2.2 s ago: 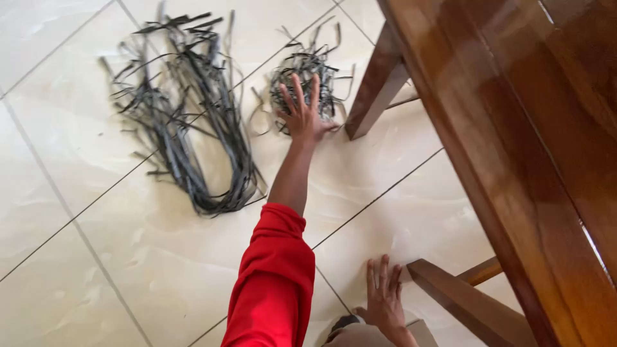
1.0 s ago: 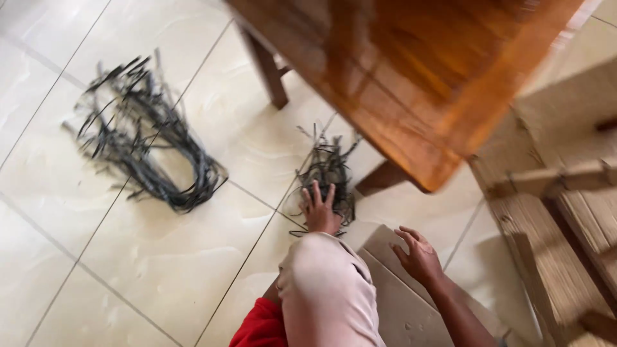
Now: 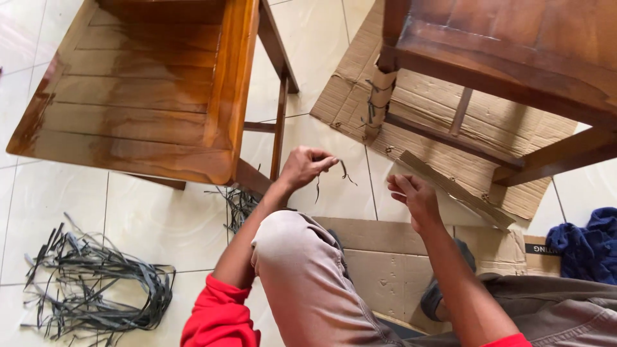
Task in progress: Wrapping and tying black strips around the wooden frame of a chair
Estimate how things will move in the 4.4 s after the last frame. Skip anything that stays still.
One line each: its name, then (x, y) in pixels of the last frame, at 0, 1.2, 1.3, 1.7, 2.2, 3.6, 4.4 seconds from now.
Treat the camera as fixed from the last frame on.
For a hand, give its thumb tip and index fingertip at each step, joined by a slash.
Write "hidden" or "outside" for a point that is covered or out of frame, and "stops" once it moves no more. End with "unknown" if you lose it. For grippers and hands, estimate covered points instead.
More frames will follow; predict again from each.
long narrow cardboard strip: (455, 190) (455, 190) (455, 190) (431, 175) (429, 162) (432, 137) (431, 136)
left hand: (335, 162)/(335, 162) (435, 126)/(433, 128) (441, 132)/(440, 133) (413, 168)/(412, 166) (420, 174)/(425, 158) (414, 135)/(414, 121) (416, 127)/(415, 125)
right hand: (398, 177)/(393, 177) (529, 184)/(527, 182) (529, 180)/(526, 177) (459, 208)/(456, 200) (464, 185)/(464, 181) (460, 152)/(465, 143) (460, 147)/(465, 142)

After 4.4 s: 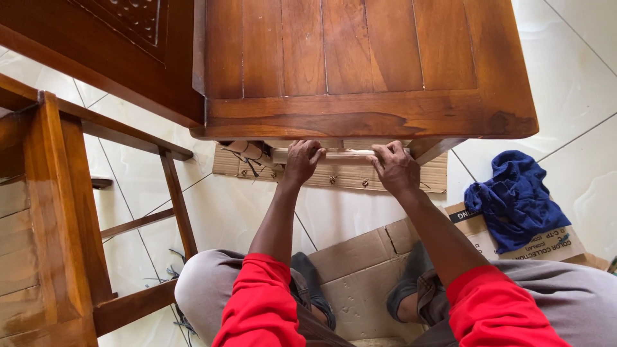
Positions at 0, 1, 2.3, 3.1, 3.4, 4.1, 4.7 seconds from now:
single short black tying strip: hidden hidden (434, 198) (390, 190) (385, 180) (380, 180) (385, 175)
left hand: (322, 152)/(321, 149) (359, 166)/(360, 150) (369, 168)/(364, 147) (371, 167)/(380, 151) (379, 169)/(378, 157) (381, 154)/(373, 157) (383, 158)/(373, 151)
right hand: (370, 158)/(374, 150) (384, 173)/(382, 164) (430, 201)/(432, 191) (395, 189)/(395, 195) (388, 178)/(388, 179) (379, 173)/(379, 175) (387, 184)/(383, 179)

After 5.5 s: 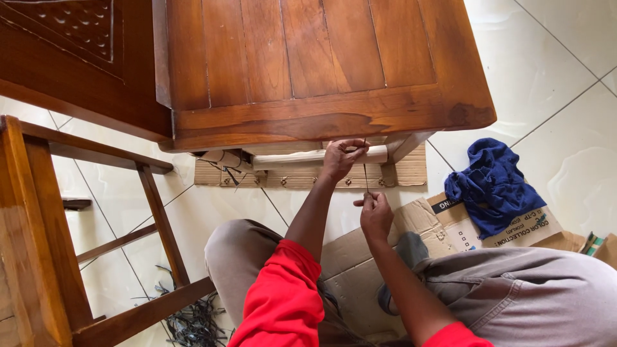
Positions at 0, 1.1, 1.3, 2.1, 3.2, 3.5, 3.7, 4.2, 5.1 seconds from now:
single short black tying strip: (365, 172) (362, 155) (364, 158) (365, 162) stops
left hand: (367, 152)/(367, 146) (365, 166)/(363, 161) (363, 164)/(361, 160) (362, 160)/(359, 159) (365, 161)/(365, 159) (369, 167)/(369, 162) stops
right hand: (367, 196)/(363, 198) (370, 147)/(366, 152) (374, 144)/(368, 145) (374, 174)/(380, 169) (369, 177)/(369, 187) (365, 182)/(367, 182) (363, 180)/(368, 178) (361, 177)/(363, 179) (372, 166)/(372, 167)

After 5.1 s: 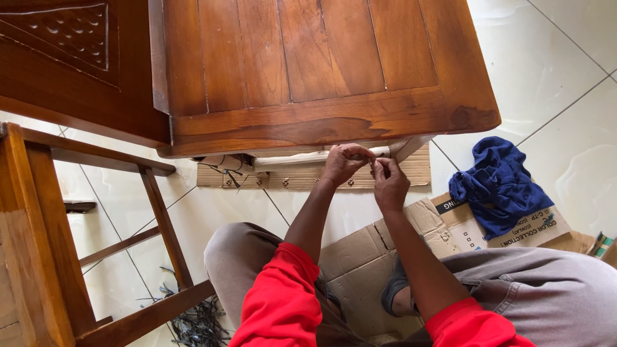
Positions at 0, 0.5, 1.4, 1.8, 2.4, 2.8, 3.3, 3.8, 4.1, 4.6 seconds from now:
left hand: (372, 162)/(373, 157) (364, 164)/(372, 152) (372, 157)/(374, 152) (364, 150)/(362, 153) (365, 143)/(358, 158) (365, 164)/(365, 151) (367, 157)/(365, 155) (367, 158)/(367, 153) stops
right hand: (376, 162)/(376, 162) (374, 160)/(372, 162) (376, 159)/(376, 162) (373, 167)/(376, 173) (369, 173)/(369, 177) (370, 173)/(369, 173) (370, 174)/(369, 175) (377, 172)/(376, 162) (368, 176)/(368, 165) (369, 167)/(366, 162)

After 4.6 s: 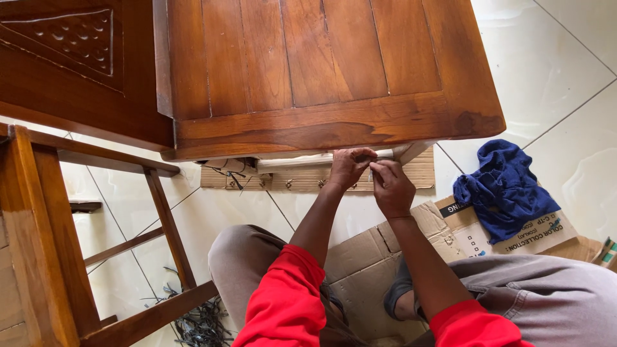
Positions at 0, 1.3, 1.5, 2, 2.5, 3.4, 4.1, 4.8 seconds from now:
right hand: (373, 169)/(371, 164) (375, 162)/(376, 161) (376, 164)/(376, 161) (374, 166)/(375, 164) (378, 165)/(375, 164) (376, 172)/(378, 172) (376, 176)/(378, 178) (376, 187)/(378, 188)

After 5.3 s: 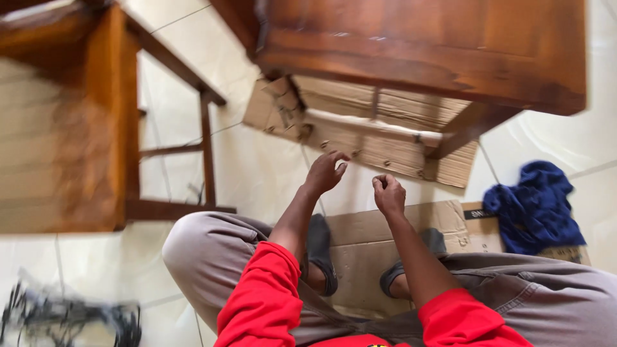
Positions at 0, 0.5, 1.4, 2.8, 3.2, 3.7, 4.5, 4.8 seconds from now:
small tangle of black tying strips: hidden hidden hidden hidden (207, 263) (233, 225) (292, 189) (298, 186)
left hand: (345, 165)/(348, 161) (272, 209)/(268, 203) (239, 231)/(235, 231) (221, 264)/(208, 265) (200, 257)/(203, 257) (242, 229)/(242, 227) (279, 210)/(279, 210) (272, 208)/(273, 207)
right hand: (375, 181)/(375, 182) (311, 188)/(312, 188) (279, 211)/(282, 211) (269, 225)/(273, 222) (268, 226)/(272, 223) (242, 207)/(244, 217) (298, 182)/(303, 181) (308, 175)/(312, 176)

